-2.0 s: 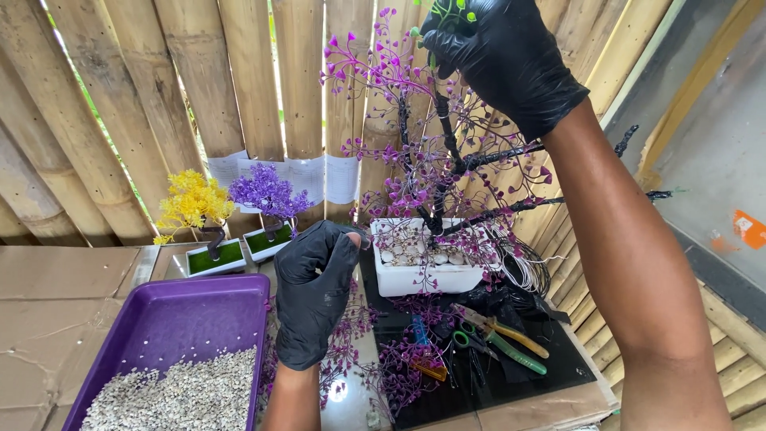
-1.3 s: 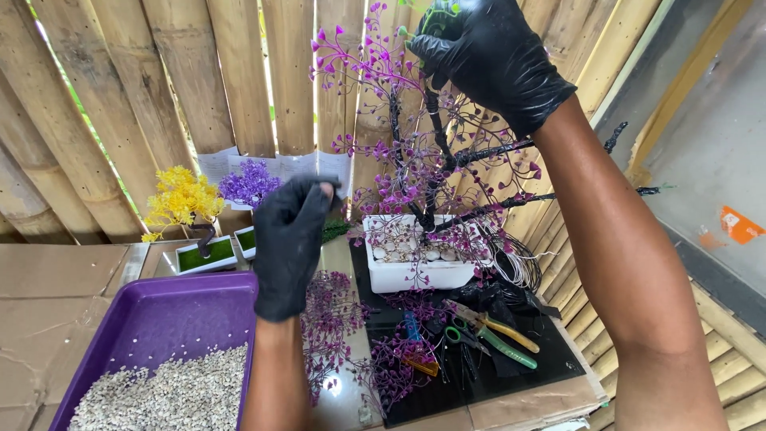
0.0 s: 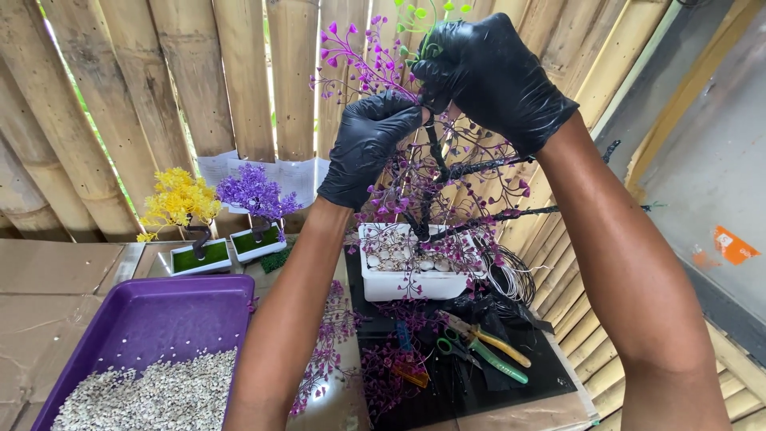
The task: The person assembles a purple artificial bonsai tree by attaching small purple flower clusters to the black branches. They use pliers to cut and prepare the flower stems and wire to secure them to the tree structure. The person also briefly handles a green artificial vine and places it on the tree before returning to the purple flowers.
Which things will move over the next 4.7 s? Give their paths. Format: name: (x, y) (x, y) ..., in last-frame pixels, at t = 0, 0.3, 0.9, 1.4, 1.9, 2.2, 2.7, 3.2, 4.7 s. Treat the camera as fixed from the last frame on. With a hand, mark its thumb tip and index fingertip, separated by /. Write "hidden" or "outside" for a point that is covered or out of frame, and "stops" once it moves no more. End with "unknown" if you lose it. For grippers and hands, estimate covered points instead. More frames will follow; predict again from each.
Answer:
green artificial leaf sprig: (424, 26) (422, 31) (418, 39) (431, 32) (439, 27) (441, 27) (448, 25) (458, 28) (439, 37)
left hand: (423, 113)/(422, 103) (422, 113)/(421, 103) (421, 112)/(419, 104) (421, 93)/(417, 102) stops
right hand: (413, 63)/(433, 71) (422, 71)/(430, 73) (411, 67)/(414, 69) (412, 57)/(444, 76) (416, 55)/(446, 74) (416, 56)/(450, 81) (421, 51)/(432, 84) stops

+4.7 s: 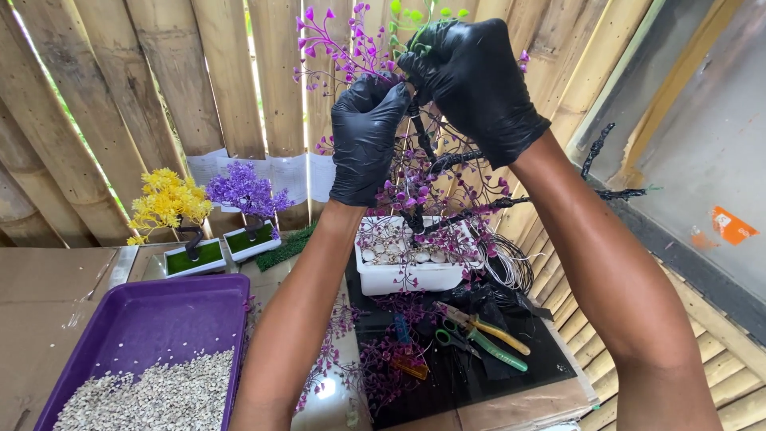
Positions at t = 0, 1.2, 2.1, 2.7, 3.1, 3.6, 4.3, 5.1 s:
purple flower sprig: hidden hidden hidden hidden hidden hidden (392, 381) (400, 366)
left hand: (409, 85)/(410, 82) (328, 125)/(330, 113) (355, 386)/(345, 356) (355, 383)/(350, 358) (394, 415)/(394, 371) (367, 412)/(364, 386) (374, 410)/(384, 396) (350, 404)/(345, 395)
right hand: (398, 52)/(419, 74) (509, 35)/(516, 53) (481, 361)/(479, 334) (497, 356)/(495, 339) (508, 357)/(507, 347) (530, 356)/(526, 346) (502, 361)/(499, 354) (429, 372)/(420, 371)

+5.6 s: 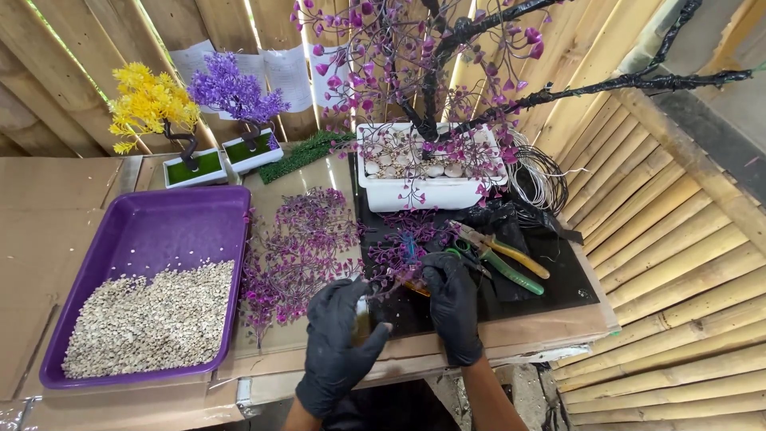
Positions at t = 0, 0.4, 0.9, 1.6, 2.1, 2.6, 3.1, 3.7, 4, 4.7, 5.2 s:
purple flower sprig: (393, 278) (396, 282) (394, 273) (422, 287) (466, 293) (500, 261) (558, 228) (617, 63) (599, 60) (576, 72) (575, 74)
left hand: (387, 325)/(364, 284) (375, 297)/(374, 291) (346, 296)/(346, 288) (400, 319)/(402, 302) (406, 308)/(410, 293) (447, 243)/(450, 236) (483, 203)/(493, 189) (488, 110)/(498, 83) (531, 131)/(498, 24) (540, 107)/(512, 17) (538, 107)/(505, 22)
right hand: (429, 267)/(424, 263) (427, 271)/(420, 258) (439, 266)/(425, 254) (417, 306)/(413, 295) (434, 314)/(434, 287) (474, 280)/(490, 218) (501, 208)/(511, 192) (545, 17)/(548, 18) (537, 22)/(544, 17) (522, 49)/(541, 35) (527, 47)/(538, 33)

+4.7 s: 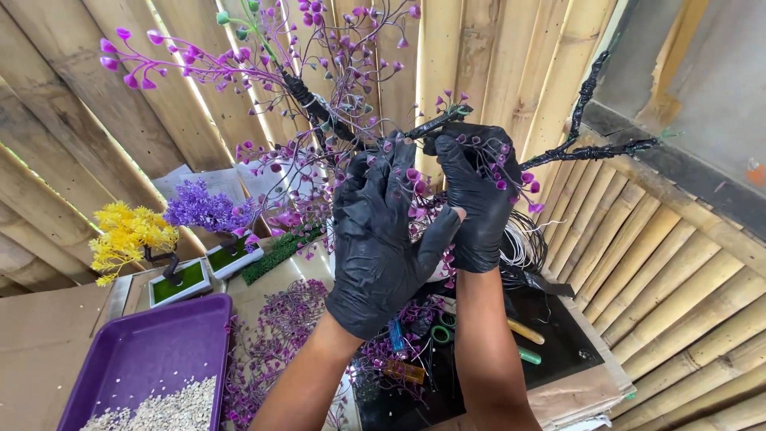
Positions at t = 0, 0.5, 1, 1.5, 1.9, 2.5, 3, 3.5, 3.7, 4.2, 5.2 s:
left hand: (456, 214)/(406, 149) (457, 212)/(407, 148) (456, 209)/(412, 147) (458, 213)/(415, 147) (461, 212)/(417, 147) (447, 241)/(413, 178) (350, 385)/(331, 337) (348, 428)/(326, 401) (342, 424)/(324, 420) (318, 414)/(314, 401) (337, 427)/(325, 410)
right hand: (442, 152)/(454, 139) (443, 153)/(450, 140) (444, 146)/(458, 136) (496, 161)/(475, 124) (497, 169)/(479, 133) (440, 176)/(450, 147) (458, 314)/(458, 284) (360, 391)/(349, 366) (376, 394)/(374, 343) (399, 363)/(393, 352) (402, 370)/(400, 357)

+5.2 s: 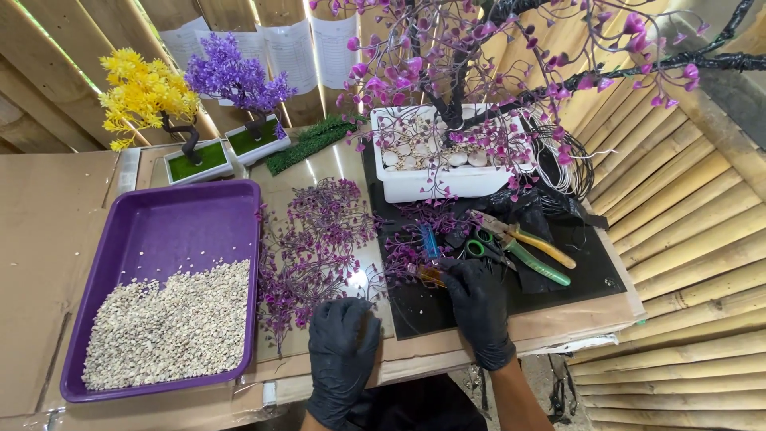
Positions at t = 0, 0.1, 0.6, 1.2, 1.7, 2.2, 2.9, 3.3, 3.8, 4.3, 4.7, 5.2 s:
purple flower sprig: hidden hidden hidden hidden hidden (312, 214) (234, 257) (303, 310) (304, 256) (287, 260) (297, 263) (303, 299)
left hand: (375, 319)/(365, 302) (386, 319)/(379, 302) (413, 322)/(401, 287) (434, 317)/(420, 283) (370, 305)/(367, 287) (333, 230)/(334, 231) (275, 259)/(274, 254) (328, 308)/(330, 289) (333, 259)/(325, 250) (312, 264)/(303, 255) (313, 268)/(307, 261) (311, 293)/(315, 287)
right hand: (446, 275)/(445, 264) (449, 269)/(452, 256) (451, 266)/(446, 255) (478, 268)/(475, 265) (455, 262)/(456, 257) (396, 305)/(392, 294) (374, 293)/(374, 290) (347, 308)/(344, 304) (331, 257)/(331, 249) (341, 217)/(341, 214) (360, 210)/(362, 207) (433, 275)/(420, 257)

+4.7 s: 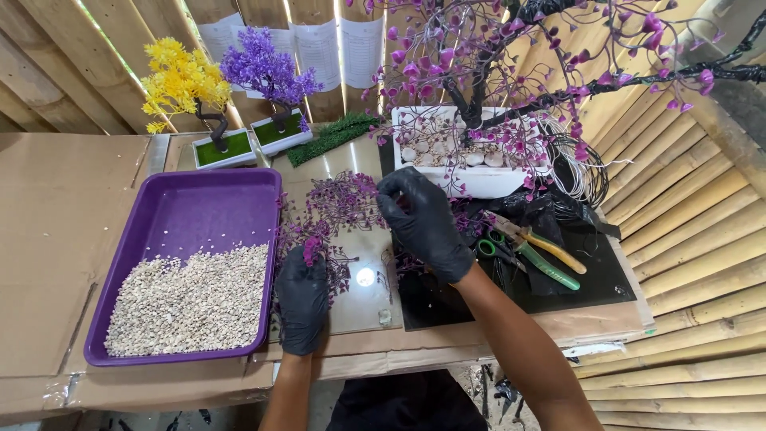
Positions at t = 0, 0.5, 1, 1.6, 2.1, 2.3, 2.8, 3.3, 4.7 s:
purple flower sprig: (311, 248) (316, 279) (387, 282) (389, 268) (335, 270) (333, 276) (386, 286) (402, 294) (432, 329)
orange lighter: (443, 271) (443, 271) (439, 276) (457, 297) (451, 294) hidden hidden hidden (455, 296)
left hand: (326, 253)/(321, 246) (324, 274)/(328, 269) (392, 281)/(396, 284) (393, 261)/(395, 258) (354, 274)/(356, 265) (353, 284)/(353, 273) (382, 290)/(387, 281) (378, 300)/(383, 284) (441, 354)/(434, 342)
right hand: (375, 199)/(377, 196) (441, 267)/(430, 248) (445, 288)/(456, 273) (456, 279)/(456, 265) (448, 275)/(441, 255) (428, 277)/(417, 262) (398, 284)/(394, 256) (428, 269)/(431, 254) (451, 313)/(455, 300)

